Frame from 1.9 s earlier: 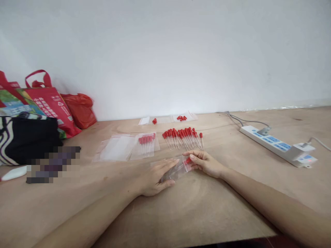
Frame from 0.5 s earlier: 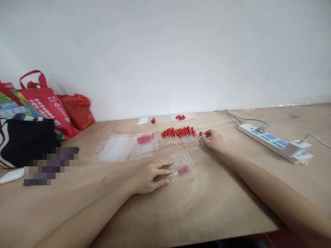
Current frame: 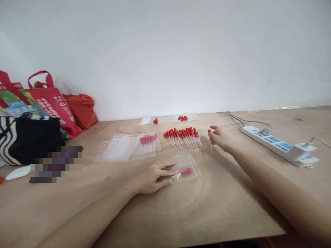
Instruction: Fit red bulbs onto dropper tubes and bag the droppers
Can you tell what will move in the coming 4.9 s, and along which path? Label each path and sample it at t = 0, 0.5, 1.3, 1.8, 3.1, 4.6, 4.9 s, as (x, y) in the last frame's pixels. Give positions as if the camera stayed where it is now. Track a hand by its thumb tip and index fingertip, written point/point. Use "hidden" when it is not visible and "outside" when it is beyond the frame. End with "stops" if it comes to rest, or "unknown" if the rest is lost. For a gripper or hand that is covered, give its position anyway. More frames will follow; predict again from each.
dropper with red bulb: (210, 140) (202, 149) (181, 168) (179, 171) stops
dropper with red bulb: hidden hidden (198, 138) (199, 139) (190, 156) (179, 169) (179, 169)
left hand: (171, 183)/(179, 174) (171, 182)/(179, 174) (172, 183)/(178, 164) (172, 183)/(177, 168) (171, 183)/(175, 161) (172, 184)/(177, 169) (172, 184)/(177, 169)
right hand: (208, 135)/(208, 129) (203, 144)/(206, 140) (188, 166)/(189, 169) (198, 136)/(200, 135) (195, 149)/(197, 150) unknown

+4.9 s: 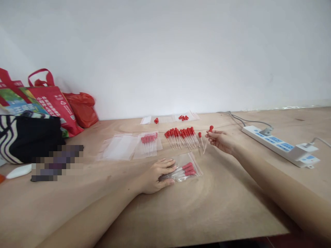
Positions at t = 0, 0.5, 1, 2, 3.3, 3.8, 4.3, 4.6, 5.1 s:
clear zip bag: (182, 169) (183, 169) (181, 166) (182, 167) (182, 166) (181, 166) (179, 163) (173, 181) (150, 147)
dropper with red bulb: (208, 139) (197, 151) (181, 165) (180, 167) hidden hidden hidden hidden hidden
dropper with red bulb: (201, 140) (201, 140) (201, 140) hidden (181, 163) hidden hidden hidden hidden
left hand: (174, 183)/(179, 168) (174, 183)/(179, 165) (174, 182)/(178, 160) (173, 183)/(180, 168) (175, 181)/(181, 164) (173, 181)/(178, 163) (173, 173)/(173, 151) (173, 175)/(172, 164) (155, 144)/(151, 139)
right hand: (208, 134)/(208, 133) (201, 144)/(204, 144) (189, 159)/(189, 161) unknown

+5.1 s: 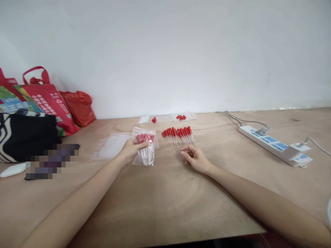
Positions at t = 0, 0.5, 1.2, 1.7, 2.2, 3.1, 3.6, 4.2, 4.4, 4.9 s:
clear zip bag: (144, 147) (136, 151) stops
clear zip bag: hidden hidden (112, 147) (164, 165) (174, 169) stops
dropper with red bulb: hidden hidden (192, 135) (192, 135) (191, 135) (200, 146) (196, 148) (184, 159) (182, 160) (180, 169)
left hand: (151, 143)/(147, 138) (135, 139)/(126, 133) (111, 143)/(108, 141) (157, 152)/(157, 149) (173, 184)/(178, 169) (173, 181)/(178, 170) (173, 181)/(178, 169) (173, 181)/(178, 161) stops
right hand: (181, 153)/(181, 153) (182, 154)/(182, 153) (182, 156)/(181, 154) (195, 137)/(197, 136) (190, 135)/(192, 137) (197, 144)/(206, 135) (195, 143)/(200, 139) (188, 151)/(192, 149) (186, 154)/(189, 151) (185, 170)/(187, 165)

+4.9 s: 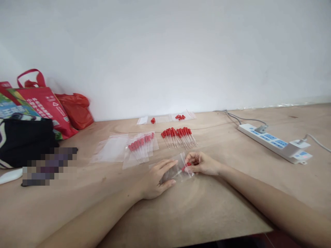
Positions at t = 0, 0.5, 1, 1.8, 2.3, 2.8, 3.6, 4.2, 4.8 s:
clear zip bag: (174, 169) (178, 163) (178, 165) (179, 164) (179, 164) (180, 164) (179, 164) (182, 164) (182, 163)
dropper with red bulb: (181, 170) (184, 162) (181, 169) stops
dropper with red bulb: hidden hidden (191, 136) (191, 136) (192, 136) (202, 146) (182, 165) stops
left hand: (174, 182)/(178, 163) (172, 179)/(175, 164) (173, 182)/(176, 165) (172, 181)/(176, 166) (170, 174)/(176, 167) stops
right hand: (186, 171)/(188, 166) (190, 161)/(193, 158) (191, 167)/(186, 166) (193, 135)/(195, 134) (192, 136)/(193, 132) (200, 142)/(204, 132) (190, 159)/(193, 162) (192, 134)/(194, 132) (194, 135)/(194, 131)

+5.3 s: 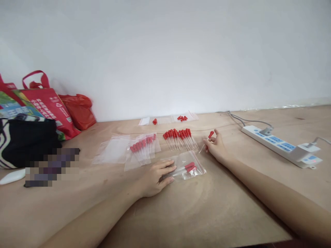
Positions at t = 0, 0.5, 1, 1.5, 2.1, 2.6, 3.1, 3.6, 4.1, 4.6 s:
dropper with red bulb: (206, 142) (197, 150) (185, 161) (183, 165) hidden hidden hidden hidden hidden hidden
dropper with red bulb: hidden hidden hidden (192, 137) (192, 136) (193, 135) (205, 137) (205, 146) (194, 153) (184, 162)
right hand: (203, 139)/(214, 129) (203, 142)/(205, 142) (193, 153)/(193, 154) (197, 146)/(197, 145) (190, 136)/(190, 136) (193, 134)/(195, 130) (201, 134)/(202, 130) (204, 143)/(211, 135) (201, 143)/(201, 144) (191, 156)/(194, 155)

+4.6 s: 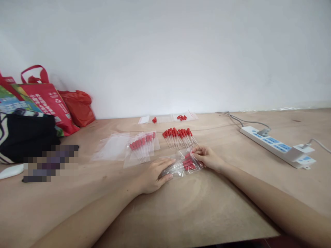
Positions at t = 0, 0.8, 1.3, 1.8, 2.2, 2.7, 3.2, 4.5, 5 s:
dropper with red bulb: (192, 138) (192, 138) (192, 138) (196, 133) (201, 141) (205, 146) (209, 145) (196, 151) (184, 161)
right hand: (190, 154)/(193, 154) (190, 138)/(192, 139) (191, 136)/(193, 140) (197, 134)/(195, 136) (200, 139)/(199, 144) (201, 144)/(207, 141) (208, 141)/(210, 140) (202, 143)/(205, 143) (193, 156)/(193, 155)

